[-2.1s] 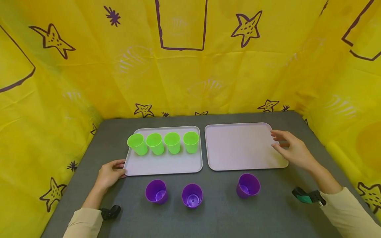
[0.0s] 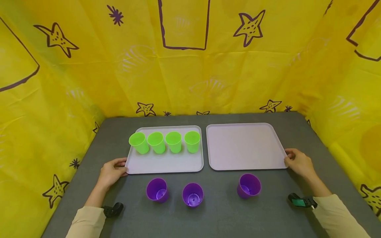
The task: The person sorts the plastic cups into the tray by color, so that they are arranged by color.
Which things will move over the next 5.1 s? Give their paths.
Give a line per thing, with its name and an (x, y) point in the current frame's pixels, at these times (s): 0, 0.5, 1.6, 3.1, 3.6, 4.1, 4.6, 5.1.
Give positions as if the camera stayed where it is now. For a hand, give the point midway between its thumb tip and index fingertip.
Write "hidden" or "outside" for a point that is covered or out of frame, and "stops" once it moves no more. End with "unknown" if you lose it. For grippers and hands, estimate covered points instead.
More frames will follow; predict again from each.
purple plastic cup: (157, 190) (157, 190) (157, 190) (157, 189) (158, 177) (169, 164) (186, 152) (204, 140)
left hand: (124, 165) (119, 163) (146, 173) (156, 190) (157, 179) (168, 166) (186, 153) (205, 140)

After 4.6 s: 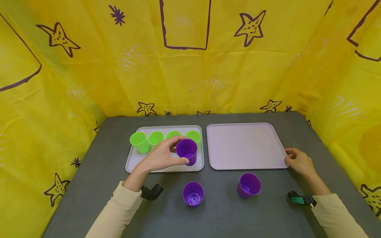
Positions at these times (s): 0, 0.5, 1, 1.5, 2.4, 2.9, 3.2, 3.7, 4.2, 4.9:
purple plastic cup: (187, 151) (204, 139) (216, 137) (222, 138) stops
left hand: (187, 152) (205, 140) (218, 136) (223, 136) (226, 137) (224, 137) (224, 136) (221, 132) (221, 135) (209, 158)

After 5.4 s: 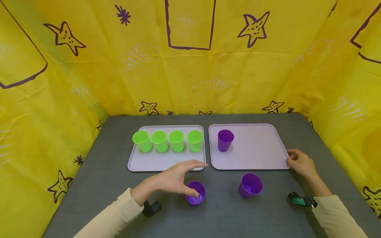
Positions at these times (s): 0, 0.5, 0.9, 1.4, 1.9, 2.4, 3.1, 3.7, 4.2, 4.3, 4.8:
purple plastic cup: (195, 193) (195, 193) (195, 193) (197, 191) (204, 180) (218, 163) (241, 146) (251, 141) stops
left hand: (202, 182) (197, 194) (197, 198) (198, 197) (206, 183) (219, 165) (243, 147) (253, 138) (253, 136) (252, 136) (251, 139)

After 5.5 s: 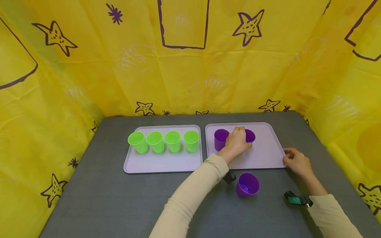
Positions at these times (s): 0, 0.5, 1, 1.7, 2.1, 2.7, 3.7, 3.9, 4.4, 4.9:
purple plastic cup: (248, 185) (248, 185) (248, 185) (248, 185) (248, 185) (248, 185) (250, 182) (254, 177) (265, 161) (272, 150)
left hand: (247, 137) (247, 136) (248, 130) (255, 147) (254, 163) (253, 181) (252, 184) (256, 179) (268, 161) (273, 151)

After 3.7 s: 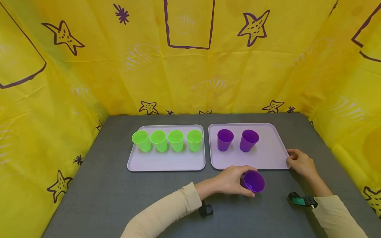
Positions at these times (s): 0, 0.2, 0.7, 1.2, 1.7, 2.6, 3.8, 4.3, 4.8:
purple plastic cup: (253, 182) (257, 177) (269, 161) (276, 151) (277, 148) (276, 142) stops
left hand: (255, 185) (259, 180) (272, 162) (276, 152) (276, 148) (274, 142) (276, 137) (284, 133) (272, 135)

